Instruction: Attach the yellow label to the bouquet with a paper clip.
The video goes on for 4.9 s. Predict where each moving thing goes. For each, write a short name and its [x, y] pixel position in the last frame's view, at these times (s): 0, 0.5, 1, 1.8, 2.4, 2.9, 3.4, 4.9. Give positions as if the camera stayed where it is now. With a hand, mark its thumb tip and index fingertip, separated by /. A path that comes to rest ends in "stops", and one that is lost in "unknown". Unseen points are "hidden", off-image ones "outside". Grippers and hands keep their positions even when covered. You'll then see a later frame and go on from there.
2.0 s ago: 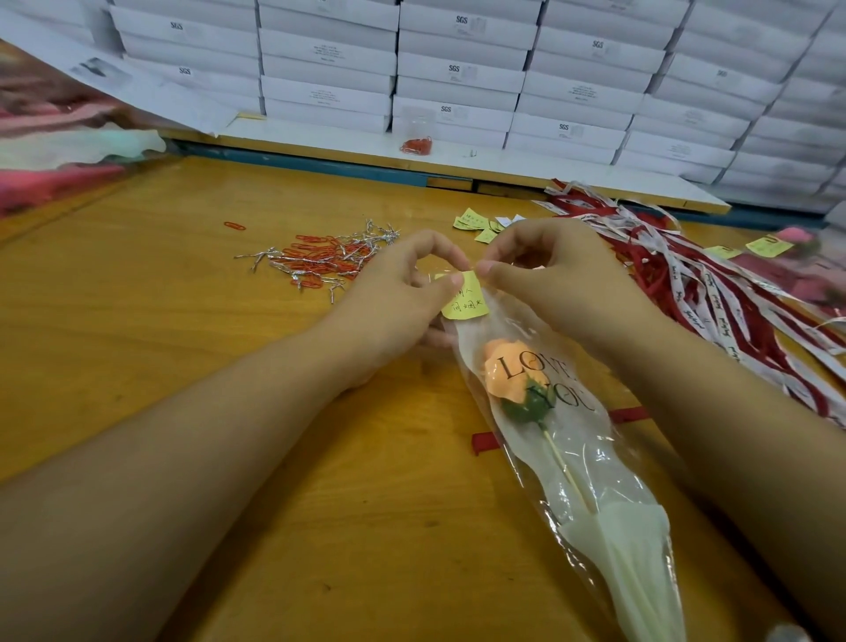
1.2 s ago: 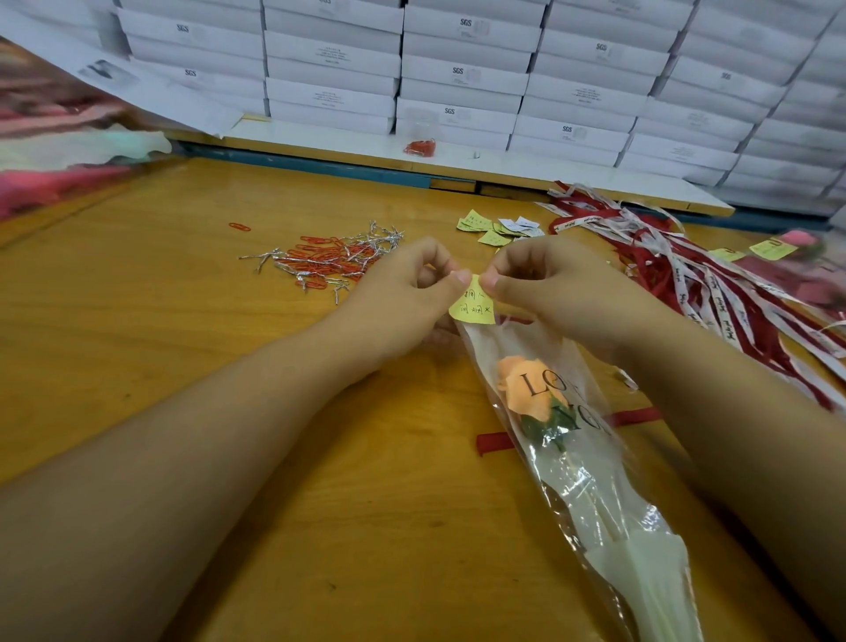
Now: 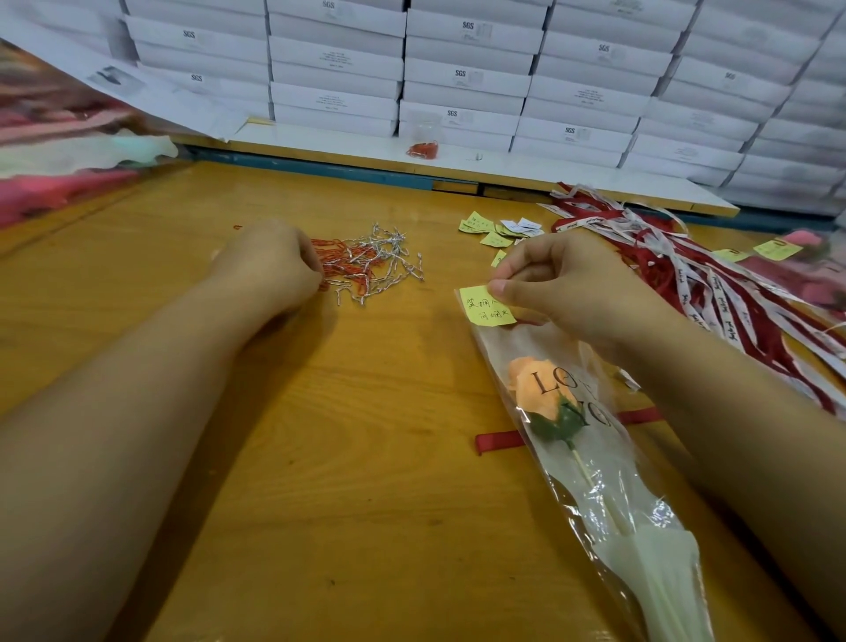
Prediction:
red paper clip: hidden hidden hidden [310, 232] [302, 224] [323, 230] [331, 220] [394, 236]
left hand: [312, 271]/[321, 278] [332, 270]/[324, 279] [365, 232]/[362, 234] [307, 233]/[309, 232] [305, 220]/[310, 220] [327, 233]/[331, 235] [336, 225]/[337, 222] [399, 239]/[402, 243]
right hand: [485, 287]/[486, 286] [486, 288]/[488, 290] [484, 288]/[486, 287] [482, 289]/[482, 289] [482, 290]/[482, 289] [482, 290]/[484, 289] [483, 288]/[485, 290] [482, 283]/[478, 271]

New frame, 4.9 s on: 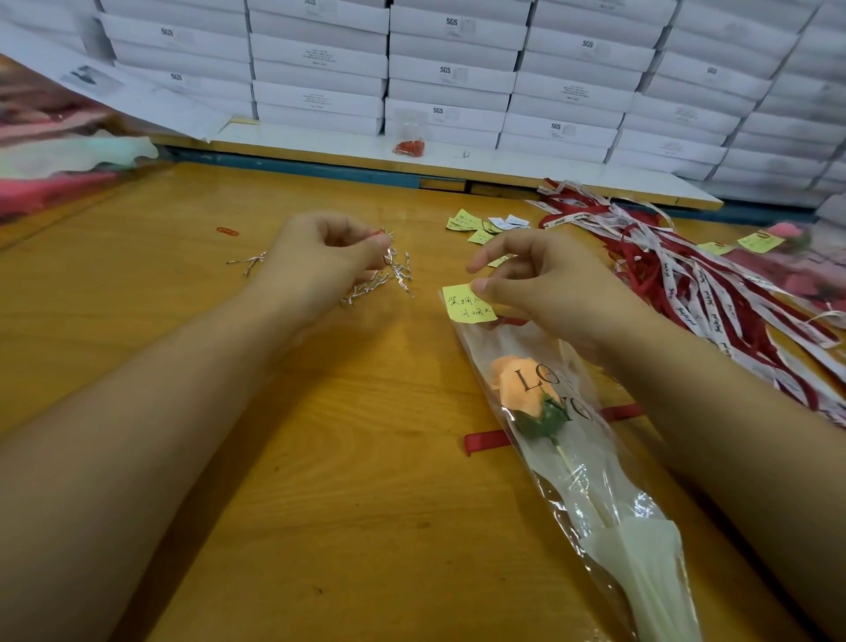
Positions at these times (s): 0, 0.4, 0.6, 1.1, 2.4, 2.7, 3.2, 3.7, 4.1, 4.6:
orange rose in clear sleeve: [568, 466] [567, 468] [566, 468] [551, 479] [556, 486] [554, 484] [557, 474] [553, 484] [554, 481] [553, 477]
yellow handwritten label: [467, 303] [465, 308] [463, 307] [450, 321] [457, 332] [456, 325] [462, 319] [450, 328] [452, 323] [458, 313]
red paper clip: [379, 234] [362, 237] [365, 239] [425, 259] [415, 245] [420, 251] [422, 234] [413, 226] [434, 258] [459, 296]
silver twist tie: hidden hidden hidden [434, 276] [434, 273] [428, 250] [441, 249] hidden hidden hidden
left hand: [385, 238]/[387, 241] [367, 238]/[367, 243] [368, 237]/[369, 245] [418, 243]/[425, 249] [423, 241]/[428, 247] [418, 242]/[428, 253] [414, 227]/[428, 237] [416, 225]/[434, 242] [341, 238]/[340, 250] [453, 293]/[469, 311]
right hand: [469, 280]/[464, 269] [467, 286]/[462, 284] [466, 282]/[460, 277] [449, 301]/[440, 297] [455, 309]/[428, 298] [456, 300]/[432, 292] [466, 295]/[434, 276] [455, 308]/[446, 295] [457, 304]/[453, 285] [458, 292]/[461, 250]

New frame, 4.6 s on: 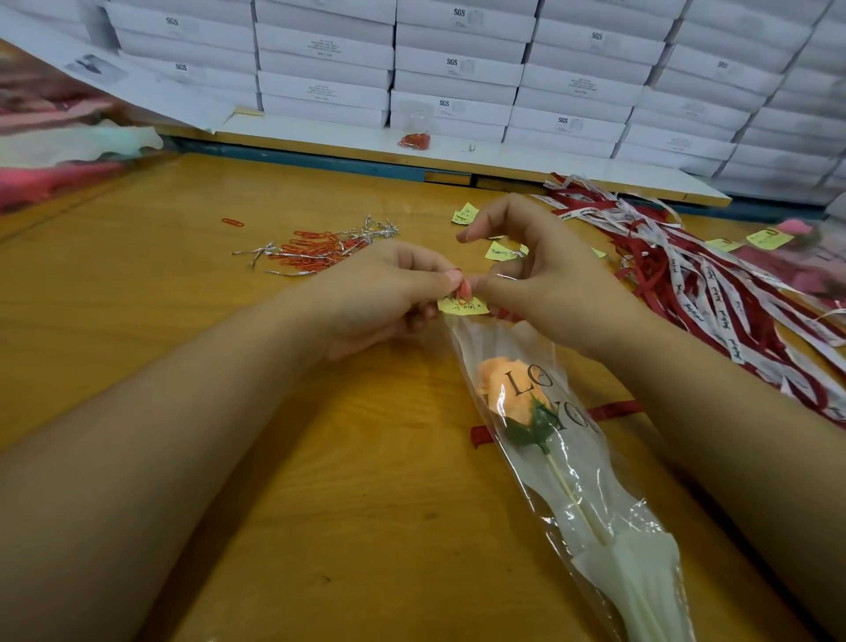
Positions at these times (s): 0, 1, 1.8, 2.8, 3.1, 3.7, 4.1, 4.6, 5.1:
yellow handwritten label: [463, 304] [467, 297] [472, 300] [466, 304] [462, 297] [463, 306] [464, 300] [454, 288] [464, 304]
red paper clip: [464, 287] [475, 260] [473, 271] [473, 281] [470, 275] [483, 260] [478, 260] [462, 263] [487, 257]
left hand: [457, 284]/[474, 302] [457, 292]/[466, 281] [464, 282]/[472, 280] [464, 280]/[470, 280] [459, 271]/[467, 273] [465, 275]/[473, 284] [462, 276]/[479, 278] [450, 263]/[461, 268] [466, 274]/[476, 284]
right hand: [462, 283]/[466, 240] [479, 251]/[468, 245] [471, 251]/[468, 257] [471, 275]/[468, 268] [470, 268]/[469, 266] [486, 242]/[480, 235] [486, 239]/[474, 230] [475, 257]/[460, 252] [485, 241]/[467, 242]

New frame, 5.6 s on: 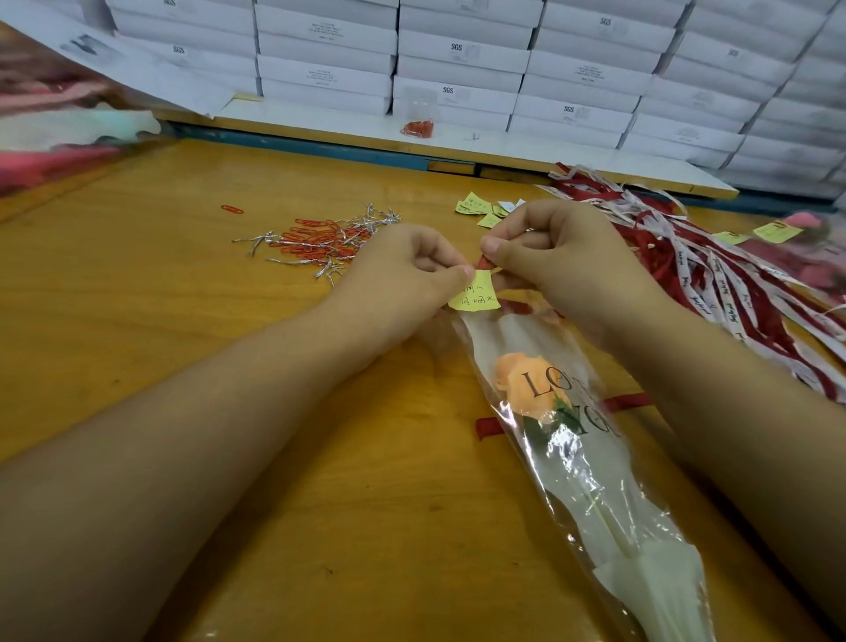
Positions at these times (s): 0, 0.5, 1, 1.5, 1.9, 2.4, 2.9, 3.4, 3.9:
orange rose in clear sleeve: [572, 466] [571, 464] [574, 465] [557, 451] [563, 454] [563, 454] [564, 456] [567, 457] [536, 427]
yellow handwritten label: [475, 293] [476, 293] [478, 296] [467, 283] [471, 287] [469, 286] [471, 286] [473, 288] [436, 270]
red paper clip: [484, 263] [484, 265] [487, 270] [483, 274] [488, 277] [485, 275] [488, 275] [486, 277] [444, 264]
left hand: [473, 265]/[478, 271] [474, 269]/[471, 276] [476, 270]/[473, 275] [465, 256]/[466, 258] [461, 265]/[471, 267] [462, 264]/[471, 260] [463, 267]/[470, 263] [467, 264]/[473, 262] [427, 249]/[436, 244]
right hand: [481, 241]/[481, 249] [478, 245]/[477, 256] [477, 245]/[479, 259] [479, 255]/[461, 265] [485, 269]/[468, 258] [474, 266]/[476, 260] [496, 292]/[468, 265] [486, 288]/[484, 276] [501, 231]/[507, 213]

